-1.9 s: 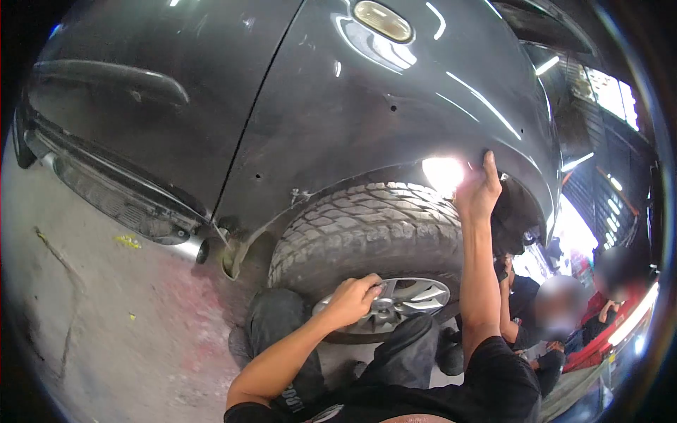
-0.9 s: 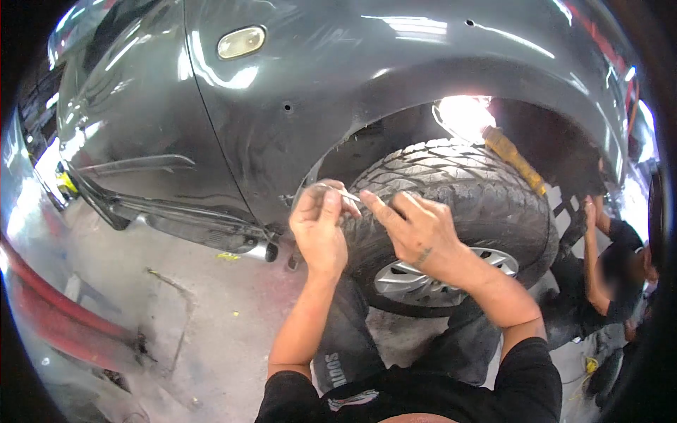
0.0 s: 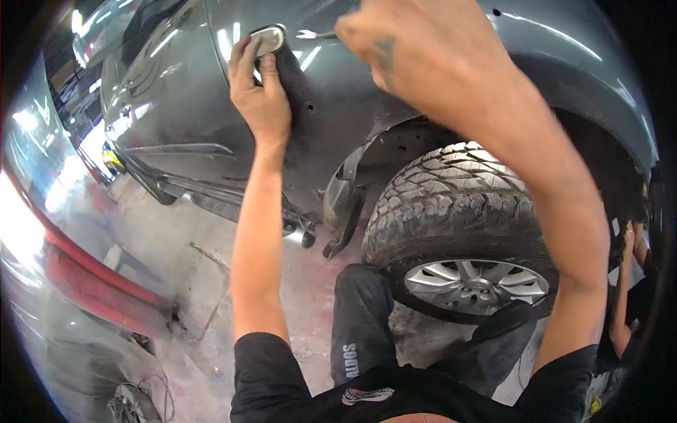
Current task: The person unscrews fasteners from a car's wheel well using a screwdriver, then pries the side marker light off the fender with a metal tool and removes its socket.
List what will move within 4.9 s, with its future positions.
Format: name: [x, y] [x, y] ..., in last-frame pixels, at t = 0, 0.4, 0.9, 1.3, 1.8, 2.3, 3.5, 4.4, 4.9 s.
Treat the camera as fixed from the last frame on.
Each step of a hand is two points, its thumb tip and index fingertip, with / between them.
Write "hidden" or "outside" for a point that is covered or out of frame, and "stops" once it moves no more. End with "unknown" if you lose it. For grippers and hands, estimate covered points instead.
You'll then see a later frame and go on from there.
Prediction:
metal forked pry tool: [326, 36] [242, 48] [249, 48] [273, 0] outside [252, 35] [279, 37] [270, 37] [271, 35]
left hand: [270, 52]/[261, 36] [320, 99]/[299, 76] [269, 25]/[246, 18] [278, 10]/[275, 21] [274, 12]/[275, 19] [277, 30]/[271, 23] [263, 54]/[245, 43] stops
right hand: [388, 41]/[352, 19] [232, 31]/[239, 24] [250, 15]/[251, 13] outside/[130, 3] unknown

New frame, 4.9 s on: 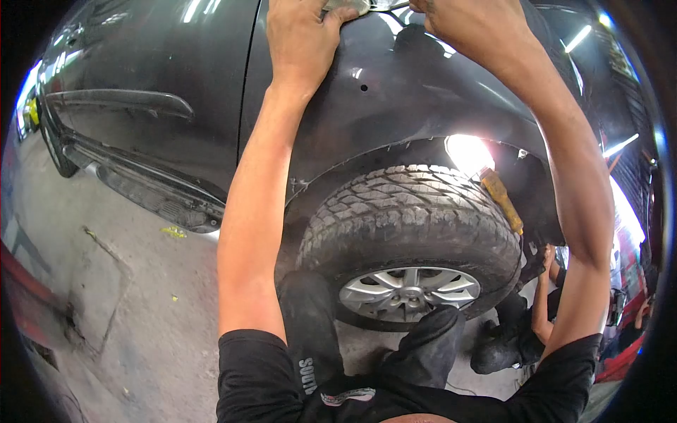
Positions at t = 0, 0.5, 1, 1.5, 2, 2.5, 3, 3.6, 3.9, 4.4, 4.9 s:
metal forked pry tool: [400, 5] [413, 250] [399, 335] [385, 340] [424, 284] [426, 14] [390, 13] stops
oval side marker light: [349, 6] [340, 0] outside outside outside [344, 1] [346, 8] [354, 12] stops
left hand: [351, 9]/outside [337, 14]/outside [284, 260]/[279, 251] [353, 65]/[354, 42] [368, 16]/outside [359, 9]/outside [353, 12]/outside [341, 6]/outside stops
right hand: [438, 3]/[444, 7] outside [405, 340]/[404, 339] [392, 340]/[391, 339] [434, 285]/[433, 268] [445, 7]/[448, 9] [400, 9]/[411, 4] [428, 15]/[446, 30] [427, 13]/[436, 21] [437, 23]/[451, 37] [438, 21]/[451, 34]

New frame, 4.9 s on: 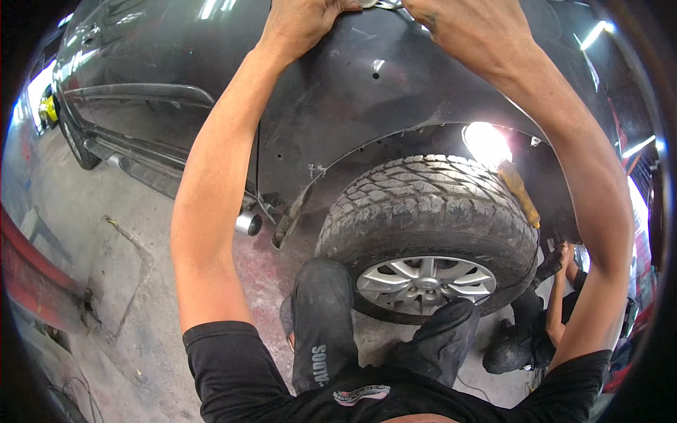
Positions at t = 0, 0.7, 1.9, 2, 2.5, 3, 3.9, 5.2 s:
metal forked pry tool: [395, 4] [394, 3] [399, 246] [393, 261] [406, 267] [469, 37] [390, 0] outside
oval side marker light: [364, 2] [365, 1] outside outside outside outside [363, 3] outside
left hand: [353, 2]/outside [351, 2]/outside outside outside outside [363, 4]/outside [350, 2]/outside [355, 7]/outside
right hand: [440, 11]/[454, 22] [439, 11]/[453, 26] [423, 251]/[413, 239] [413, 264]/[405, 254] [419, 271]/[415, 263] [495, 76]/[495, 72] outside outside

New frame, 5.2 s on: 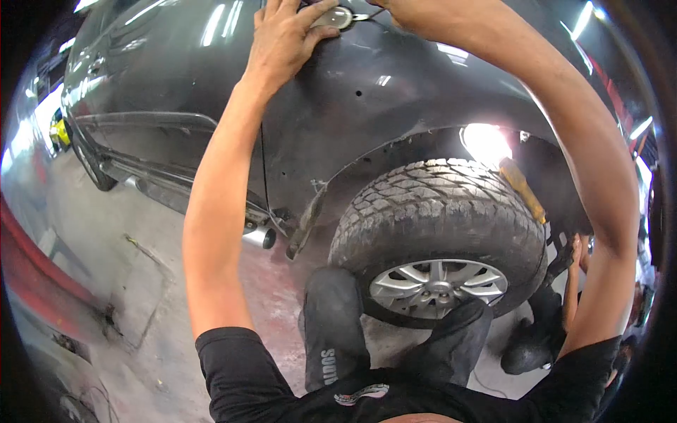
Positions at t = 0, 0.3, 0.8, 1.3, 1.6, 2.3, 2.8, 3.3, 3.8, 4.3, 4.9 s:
metal forked pry tool: [376, 13] [415, 8] [436, 206] [432, 234] [431, 234] [405, 231] [402, 189] [365, 97] [346, 89] [347, 90] [363, 124]
oval side marker light: [329, 18] [330, 15] [300, 20] [300, 12] [289, 24] [288, 38] [294, 35] [296, 43] [298, 48] [299, 46] [290, 27]
left hand: [331, 30]/[332, 2] [335, 20]/outside [327, 25]/[314, 3] [331, 19]/outside [320, 33]/[311, 8] [326, 46]/[312, 20] [331, 44]/[318, 19] [324, 60]/[312, 35] [323, 65]/[314, 42] [323, 62]/[308, 35] [326, 34]/outside
right hand: [394, 5]/[404, 4] [452, 29]/[454, 31] [452, 214]/[450, 201] [445, 242]/[441, 231] [443, 242]/[439, 231] [420, 237]/[416, 227] [422, 204]/[415, 185] [378, 122]/[370, 97] [357, 114]/[345, 93] [358, 113]/[350, 94] [380, 148]/[367, 125]

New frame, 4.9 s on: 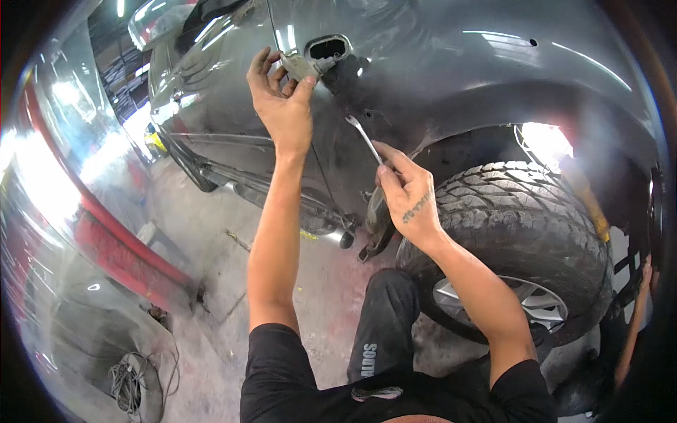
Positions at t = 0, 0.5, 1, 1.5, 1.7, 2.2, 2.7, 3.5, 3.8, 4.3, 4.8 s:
metal forked pry tool: [369, 145] [377, 152] [375, 155] [313, 55] [316, 80] [358, 97] [370, 118] [417, 216] [431, 263] [424, 262] [418, 265]
oval side marker light: [298, 69] [299, 68] [300, 71] [301, 72] [299, 74] [302, 75] [304, 75] [305, 82] [308, 80] [302, 73] [307, 73]
left hand: [316, 73]/[269, 49] [318, 78]/[278, 53] [319, 79]/[279, 57] [322, 81]/[270, 55] [323, 81]/[267, 56] [321, 81]/[277, 58] [321, 81]/[278, 59] [329, 82]/[305, 67] [331, 81]/[307, 68] [316, 70]/[291, 58] [297, 63]/[296, 52]
right hand: [386, 165]/[376, 145] [395, 172]/[384, 153] [394, 176]/[383, 156] [349, 86]/[333, 56] [349, 98]/[330, 78] [386, 116]/[373, 95] [395, 136]/[383, 114] [431, 235]/[427, 214] [442, 278]/[438, 259] [438, 278]/[434, 261] [431, 275]/[425, 259]

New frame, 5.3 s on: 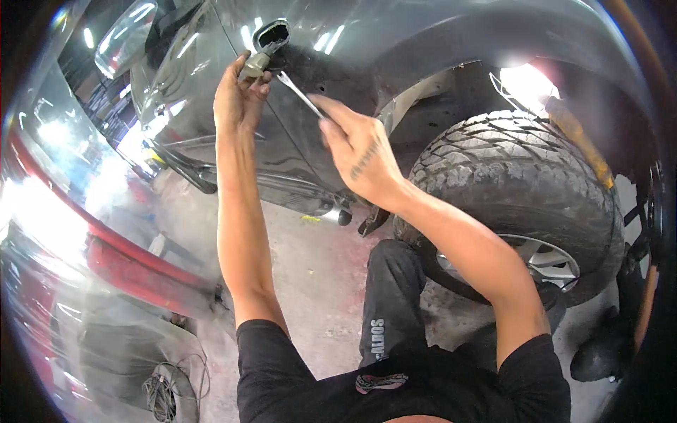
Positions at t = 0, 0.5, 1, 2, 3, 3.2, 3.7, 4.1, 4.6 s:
metal forked pry tool: [307, 100] [300, 90] [310, 86] [314, 87] [313, 88] [313, 82] [296, 78] [341, 146] [352, 150]
oval side marker light: [255, 66] [256, 62] [249, 50] [251, 47] [253, 50] [253, 51] [251, 52] [246, 51] [261, 72]
left hand: [241, 57]/[250, 51] [244, 55]/[248, 48] [255, 52]/[246, 39] [258, 47]/[253, 42] [258, 56]/[247, 39] [260, 59]/[244, 39] [261, 60]/[245, 39] [261, 62]/[244, 41] [273, 74]/[247, 59]
right hand: [329, 124]/[317, 101] [316, 102]/[304, 83] [333, 104]/[320, 84] [335, 108]/[325, 85] [334, 106]/[324, 87] [330, 99]/[319, 82] [315, 87]/[299, 71] [366, 160]/[348, 138] [377, 170]/[361, 147]

